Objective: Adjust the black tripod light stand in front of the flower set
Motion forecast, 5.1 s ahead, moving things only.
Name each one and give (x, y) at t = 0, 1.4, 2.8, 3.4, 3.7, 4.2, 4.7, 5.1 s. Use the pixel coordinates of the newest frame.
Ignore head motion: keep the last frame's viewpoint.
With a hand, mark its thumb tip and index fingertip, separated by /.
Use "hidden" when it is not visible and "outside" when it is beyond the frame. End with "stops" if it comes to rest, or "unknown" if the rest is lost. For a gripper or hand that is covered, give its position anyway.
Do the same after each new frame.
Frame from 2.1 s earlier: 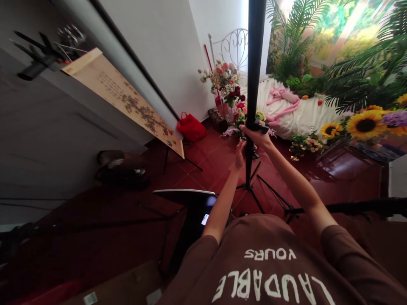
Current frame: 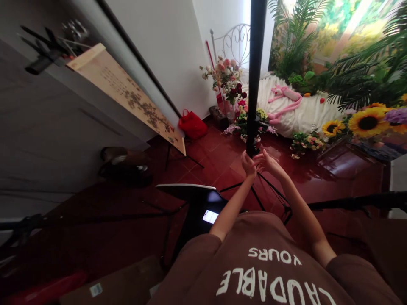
black tripod light stand: (251, 125) (277, 144) stops
black tripod light stand: (350, 202) outside outside outside (406, 190) (402, 188) (401, 189) (398, 189)
right hand: (261, 150)/(255, 161) (368, 216)/(367, 214) outside (375, 224)/(375, 212) (379, 219)/(370, 209) (373, 206)/(362, 213) (376, 218)/(369, 212) (383, 212)/(366, 218)

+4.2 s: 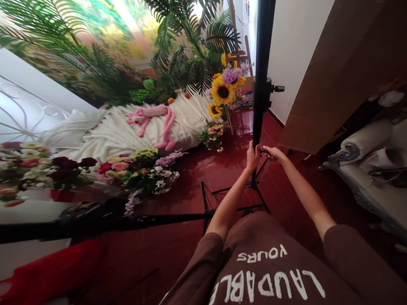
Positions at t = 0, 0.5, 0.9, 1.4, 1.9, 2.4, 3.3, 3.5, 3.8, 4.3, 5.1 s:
black tripod light stand: (114, 225) (114, 225) (114, 225) (114, 225) (114, 225) (15, 255) (4, 254) outside outside outside outside
black tripod light stand: (258, 124) (258, 125) (257, 125) (252, 155) stops
left hand: (258, 144)/(259, 145) (258, 145)/(258, 147) (259, 145)/(259, 146) (226, 169)/(231, 169) (133, 234)/(154, 225) (91, 240)/(126, 217) (96, 237)/(129, 217) unknown
right hand: (262, 145)/(263, 154) (266, 152)/(264, 150) (265, 144)/(266, 154) (248, 164)/(248, 170) (163, 202)/(168, 213) (138, 221)/(155, 223) (98, 249)/(110, 227) (41, 265)/(78, 247) outside outside (134, 225)/(149, 226)

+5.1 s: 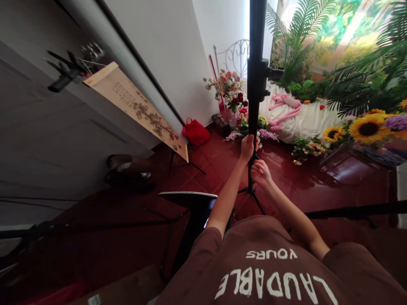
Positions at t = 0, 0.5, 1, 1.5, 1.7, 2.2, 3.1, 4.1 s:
black tripod light stand: (253, 123) (253, 121) (252, 124) (253, 127) (273, 153) stops
black tripod light stand: (353, 211) (353, 211) (353, 211) (353, 211) (353, 211) (353, 211) (406, 199) (404, 199)
left hand: (250, 134)/(257, 142) (249, 136)/(257, 143) (250, 135)/(257, 142) (249, 144)/(254, 146) (250, 166)/(251, 164) (346, 201)/(348, 201) (377, 214)/(371, 215) (375, 214)/(369, 215)
right hand: (258, 157)/(261, 165) (255, 157)/(260, 166) (255, 154)/(260, 167) (263, 160)/(260, 174) (282, 175)/(278, 185) (375, 228)/(365, 225) (374, 225)/(375, 225) (379, 224)/(372, 220)

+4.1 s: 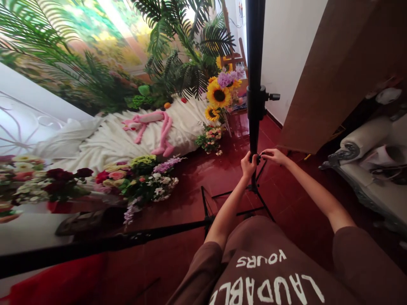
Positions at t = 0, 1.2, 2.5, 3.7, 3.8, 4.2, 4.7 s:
right hand: (262, 157)/(260, 156) (260, 160)/(261, 155) (246, 151)/(249, 150) (264, 156)/(261, 157) (262, 152)/(262, 159) (262, 153)/(262, 157) (266, 159)/(262, 153)

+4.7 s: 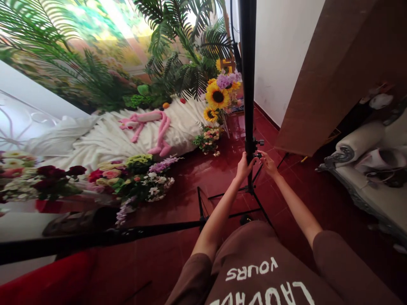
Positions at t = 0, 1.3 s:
black tripod light stand: (108, 236) outside
black tripod light stand: (249, 129) (243, 155)
left hand: (256, 159)/(251, 155) outside/(36, 258)
right hand: (261, 158)/(258, 152) (139, 221)/(140, 243)

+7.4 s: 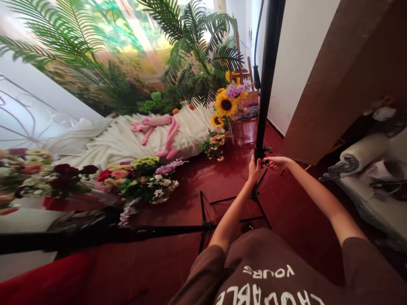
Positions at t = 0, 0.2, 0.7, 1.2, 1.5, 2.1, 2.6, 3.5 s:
left hand: (259, 158)/(260, 158) (260, 157)/(260, 158) (260, 157)/(260, 157) (261, 167)/(255, 159) (261, 160)/(258, 156) stops
right hand: (261, 158)/(268, 164) (263, 161)/(266, 165) (269, 160)/(265, 158) unknown

